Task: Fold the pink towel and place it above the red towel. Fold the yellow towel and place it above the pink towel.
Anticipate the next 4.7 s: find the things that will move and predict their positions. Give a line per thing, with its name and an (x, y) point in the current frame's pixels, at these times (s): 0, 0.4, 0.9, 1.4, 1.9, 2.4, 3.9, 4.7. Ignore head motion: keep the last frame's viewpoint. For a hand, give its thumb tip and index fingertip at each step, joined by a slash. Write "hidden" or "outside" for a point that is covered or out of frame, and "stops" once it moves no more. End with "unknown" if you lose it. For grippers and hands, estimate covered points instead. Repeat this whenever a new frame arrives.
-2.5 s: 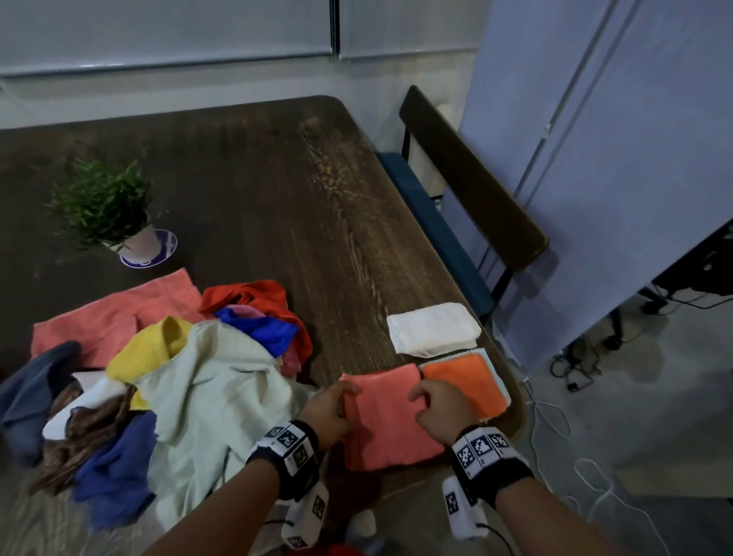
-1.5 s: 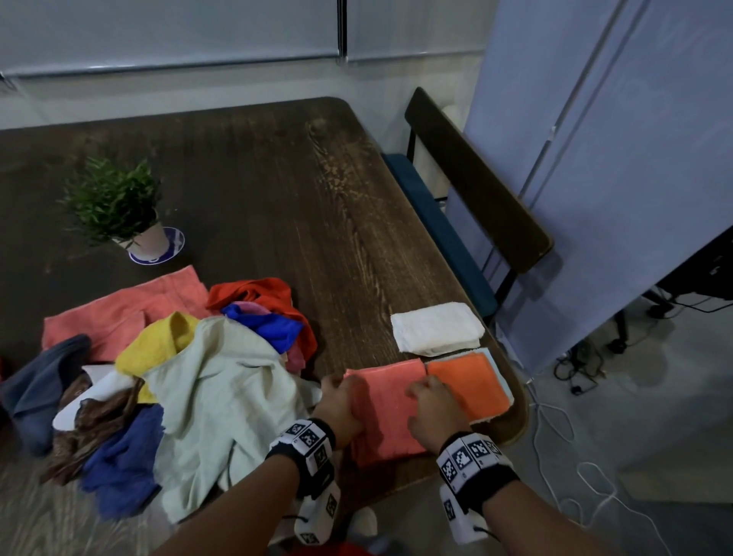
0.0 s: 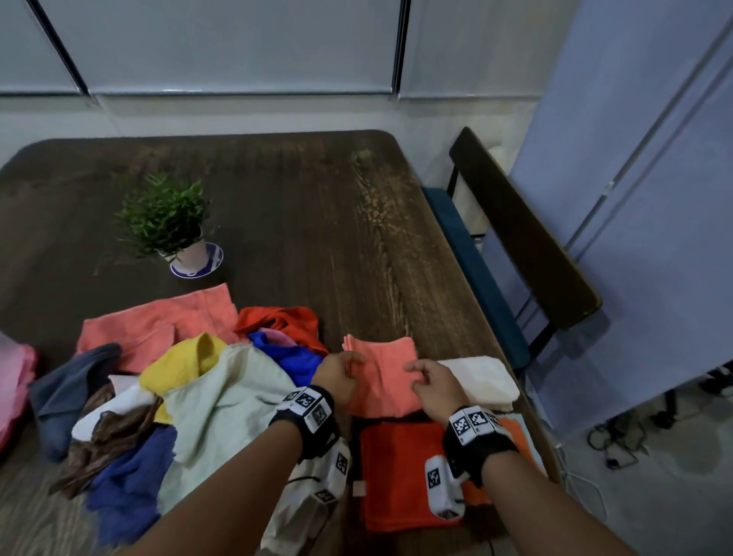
yellow towel: (183, 365) (183, 365) (183, 365) (183, 365) (197, 370) (82, 364) outside (61, 437)
left hand: (352, 382)/(368, 362) (353, 408)/(363, 398) (298, 380)/(305, 382) (108, 456)/(133, 421) (167, 405)/(192, 362) (53, 363)/(50, 363) outside outside
right hand: (414, 386)/(401, 371) (410, 395)/(415, 379) (349, 376)/(345, 377) (208, 444)/(213, 421) (194, 456)/(204, 426) (61, 401)/(93, 353) (70, 242)/(82, 254) (176, 337)/(154, 336)

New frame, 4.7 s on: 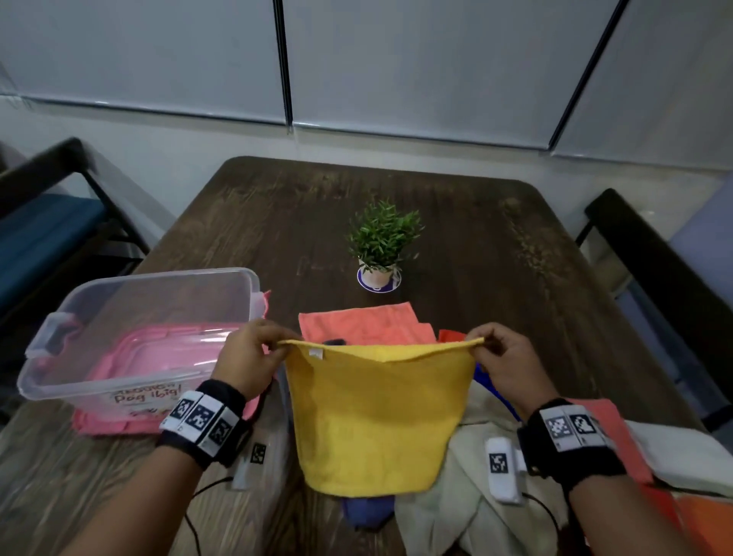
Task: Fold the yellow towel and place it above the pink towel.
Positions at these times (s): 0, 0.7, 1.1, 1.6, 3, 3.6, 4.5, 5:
yellow towel: (378, 415) (382, 448) (382, 448) (373, 402) (359, 371) (358, 367) (359, 418) (378, 417)
left hand: (288, 350)/(301, 340) (298, 421)/(291, 423) (310, 409)/(298, 424) (280, 387)/(271, 388) (255, 355)/(251, 344) (258, 370)/(269, 357) (351, 388)/(366, 365) (345, 395)/(347, 363)
right hand: (470, 349)/(466, 345) (454, 403)/(459, 397) (442, 398)/(451, 409) (452, 372)/(458, 371) (462, 339)/(463, 332) (445, 370)/(446, 345) (364, 384)/(365, 371) (393, 379)/(395, 366)

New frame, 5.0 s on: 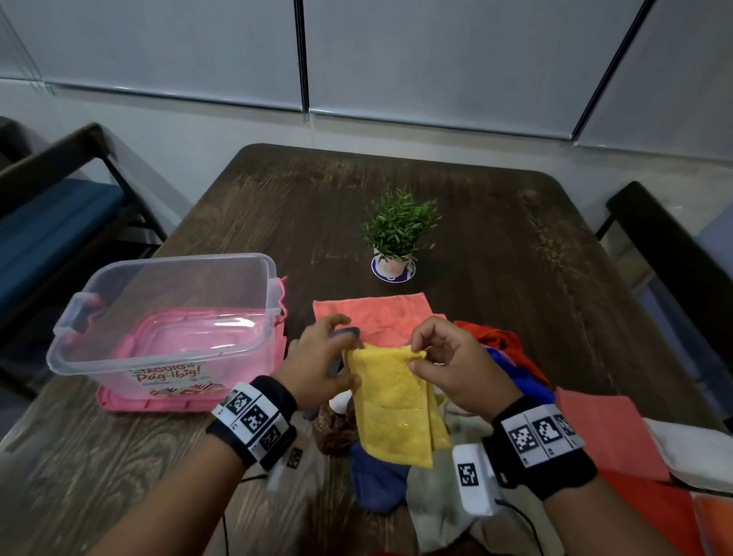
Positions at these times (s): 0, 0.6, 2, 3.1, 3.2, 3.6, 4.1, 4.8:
yellow towel: (394, 404) (389, 387) (431, 415) (622, 435) (626, 428) stops
left hand: (361, 380)/(363, 349) (357, 359)/(356, 343) (414, 399)/(409, 380) (585, 439)/(572, 391) (587, 430)/(576, 384) (590, 441)/(569, 410) (588, 433)/(581, 407) (587, 448)/(581, 415)
right hand: (410, 366)/(413, 353) (429, 362)/(427, 351) (453, 436)/(442, 402) (650, 457)/(631, 415) (651, 450)/(633, 409) (654, 456)/(638, 431) (660, 452)/(636, 428) (651, 458)/(636, 436)

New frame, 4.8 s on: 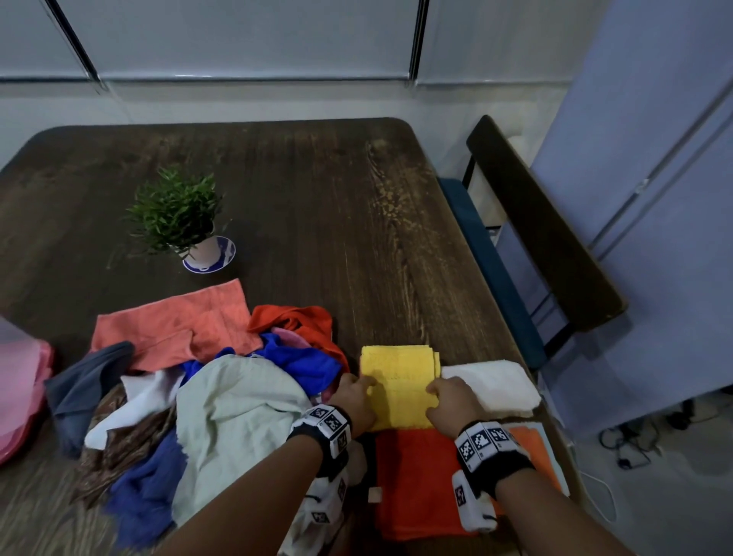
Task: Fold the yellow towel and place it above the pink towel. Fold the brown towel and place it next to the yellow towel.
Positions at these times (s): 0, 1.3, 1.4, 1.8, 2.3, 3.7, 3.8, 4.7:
yellow towel: (400, 385) (363, 401) stops
brown paisley towel: (124, 447) (137, 432) (134, 432) (104, 441) (20, 432) outside (2, 414) outside
left hand: (370, 414)/(375, 380) (119, 452)/(125, 428) (119, 445)/(117, 440) (89, 447)/(84, 448) outside/(25, 397) outside outside outside
right hand: (430, 407)/(426, 387) (165, 462)/(168, 441) (166, 461)/(169, 441) (108, 461)/(120, 443) (10, 343)/outside (96, 307)/(77, 311) (105, 310)/(88, 311) outside

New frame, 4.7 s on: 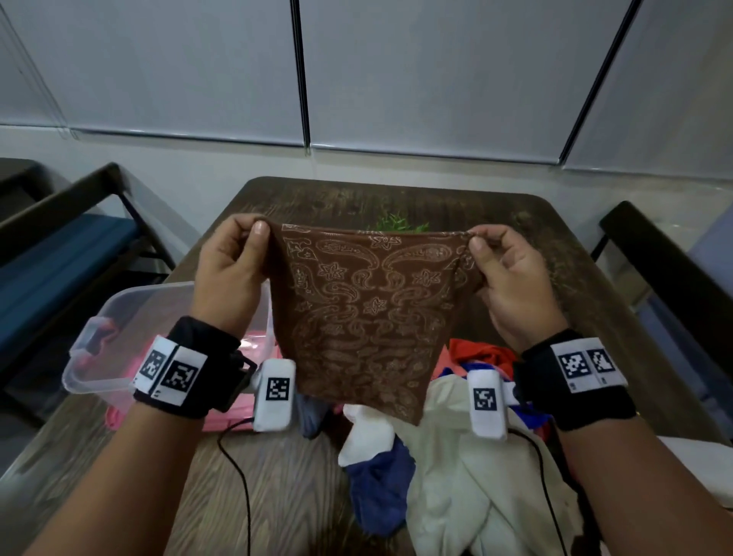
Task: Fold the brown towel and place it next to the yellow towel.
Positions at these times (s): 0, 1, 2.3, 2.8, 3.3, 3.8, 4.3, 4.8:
brown paisley towel: (372, 315) (356, 321) (375, 424) (375, 428) (378, 410) (367, 379) (362, 370) (355, 376)
left hand: (264, 228)/(278, 234) (256, 238)/(265, 242) (312, 377)/(310, 378) (323, 460)/(310, 451) (307, 443)/(306, 432) (289, 342)/(295, 331) (287, 339)/(289, 329) (292, 322)/(294, 318)
right hand: (470, 240)/(467, 235) (458, 230)/(437, 244) (419, 363)/(423, 364) (432, 433)/(442, 423) (435, 419)/(447, 424) (435, 362)/(441, 339) (455, 347)/(440, 342) (442, 349)/(430, 347)

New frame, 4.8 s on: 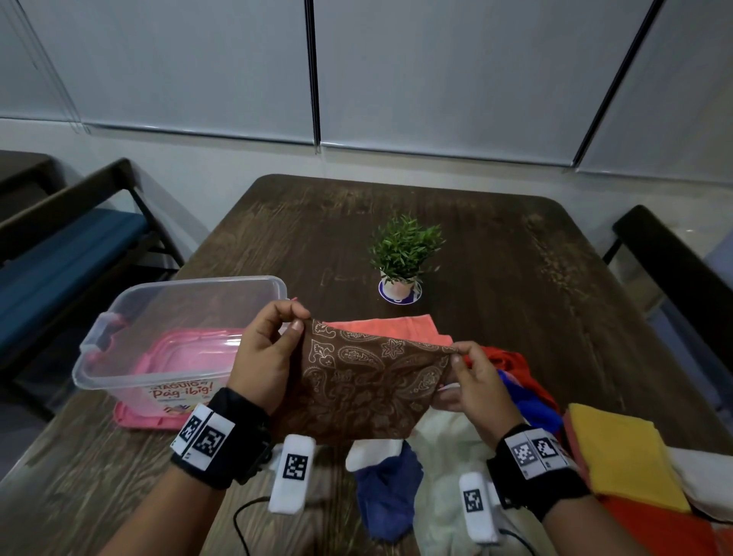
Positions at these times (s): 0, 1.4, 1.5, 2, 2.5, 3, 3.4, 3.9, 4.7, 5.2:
brown paisley towel: (366, 381) (345, 404) (345, 404) (378, 375) (370, 409) (377, 416) (379, 391) (384, 393) (389, 316) (381, 380)
left hand: (304, 324)/(306, 320) (320, 327)/(326, 329) (306, 329)/(316, 331) (294, 360)/(298, 353) (300, 354)/(300, 364) (370, 372)/(368, 377) (355, 386)/(380, 380) (362, 354)/(357, 352) (356, 323)/(359, 317) (349, 352)/(341, 357)
right hand: (455, 354)/(442, 353) (397, 409)/(386, 388) (410, 401)/(399, 380) (454, 338)/(446, 338) (433, 355)/(430, 360) (373, 374)/(375, 378) (386, 383)/(383, 374) (430, 358)/(426, 363) (417, 329)/(415, 314) (404, 363)/(397, 359)

